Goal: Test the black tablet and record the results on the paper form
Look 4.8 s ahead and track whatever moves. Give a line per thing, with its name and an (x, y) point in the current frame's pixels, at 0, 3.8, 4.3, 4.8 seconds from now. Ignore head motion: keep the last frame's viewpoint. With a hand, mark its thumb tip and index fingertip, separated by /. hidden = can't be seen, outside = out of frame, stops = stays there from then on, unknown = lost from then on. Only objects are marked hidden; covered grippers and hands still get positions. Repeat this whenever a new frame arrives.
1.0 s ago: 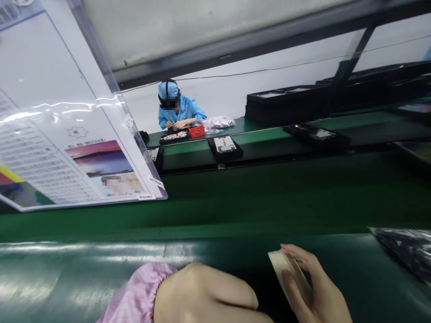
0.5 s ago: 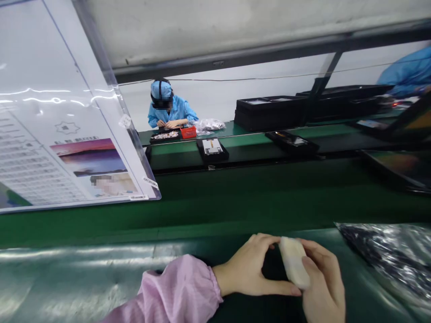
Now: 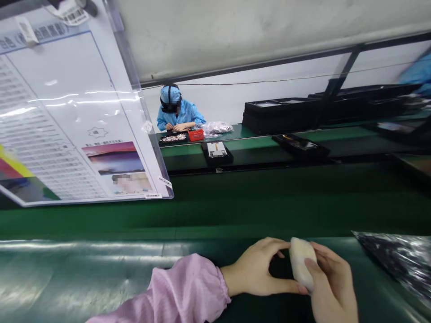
folded beige cloth: (302, 263) (302, 268) (301, 267) (295, 271)
left hand: (320, 312)/(298, 246) (295, 259)/(288, 258) (299, 262)/(291, 251) (292, 262)/(283, 258)

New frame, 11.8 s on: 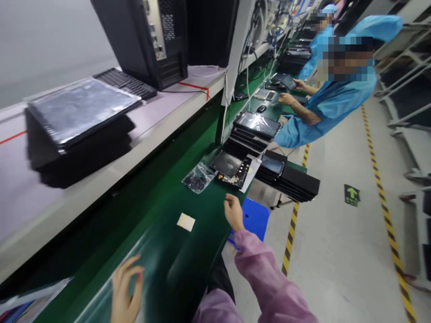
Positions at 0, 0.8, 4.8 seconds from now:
black tablet: (231, 167) (237, 173) (208, 200)
white paper form pad: (251, 173) (251, 173) (146, 292)
yellow sheet: hidden (256, 171) (145, 312)
right hand: (221, 196)/(223, 194) (241, 178)/(238, 179) (214, 198)/(218, 195)

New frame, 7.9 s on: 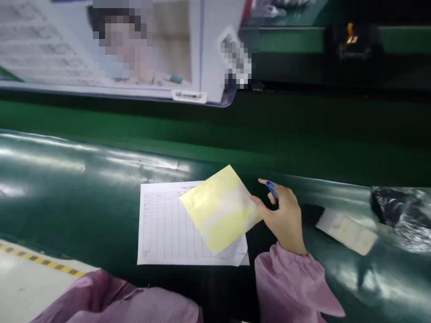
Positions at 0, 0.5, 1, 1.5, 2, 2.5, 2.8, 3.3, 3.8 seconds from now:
white paper form pad: (185, 228) (185, 228) (185, 228) (187, 221) (182, 216) stops
yellow sheet: (221, 208) (257, 177) (280, 179) (307, 196) stops
blue pen: (272, 190) (307, 192) (337, 216) (256, 204) (237, 194) (234, 196) (233, 195) (234, 195) (245, 188)
right hand: (254, 194)/(259, 182) (278, 196)/(288, 185) (324, 206)/(304, 208) (236, 193)/(235, 189) (208, 183)/(222, 192) (208, 186)/(219, 196) (208, 185)/(219, 195) (208, 185)/(219, 196) (224, 172)/(234, 183)

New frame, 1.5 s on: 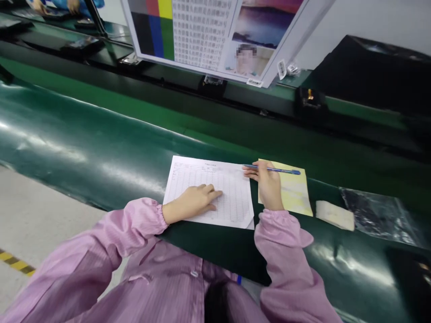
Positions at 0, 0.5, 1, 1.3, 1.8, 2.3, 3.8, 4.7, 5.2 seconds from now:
blue pen: (273, 170) (255, 170) (253, 171) (252, 170) (253, 169) (261, 165) (283, 169) (294, 168) (297, 169)
left hand: (215, 206)/(219, 194) (218, 197)/(218, 200) (217, 206)/(224, 207) (222, 212)/(219, 212) (222, 214)/(218, 214) (213, 191)/(218, 194) (187, 223)/(197, 203) (191, 179)/(187, 182) (217, 184)/(228, 183)
right hand: (262, 157)/(255, 165) (231, 163)/(242, 170) (230, 167)/(240, 172) (230, 166)/(240, 171) (230, 166)/(240, 172) (244, 156)/(252, 165) (272, 147)/(272, 158) (287, 146)/(282, 158) (290, 150)/(286, 164)

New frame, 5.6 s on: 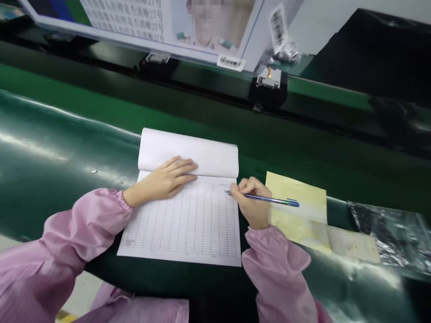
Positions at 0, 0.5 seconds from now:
white paper form pad: (183, 208) (181, 199)
blue pen: (264, 198) (255, 194)
right hand: (233, 184)/(251, 197) (225, 182)/(239, 194)

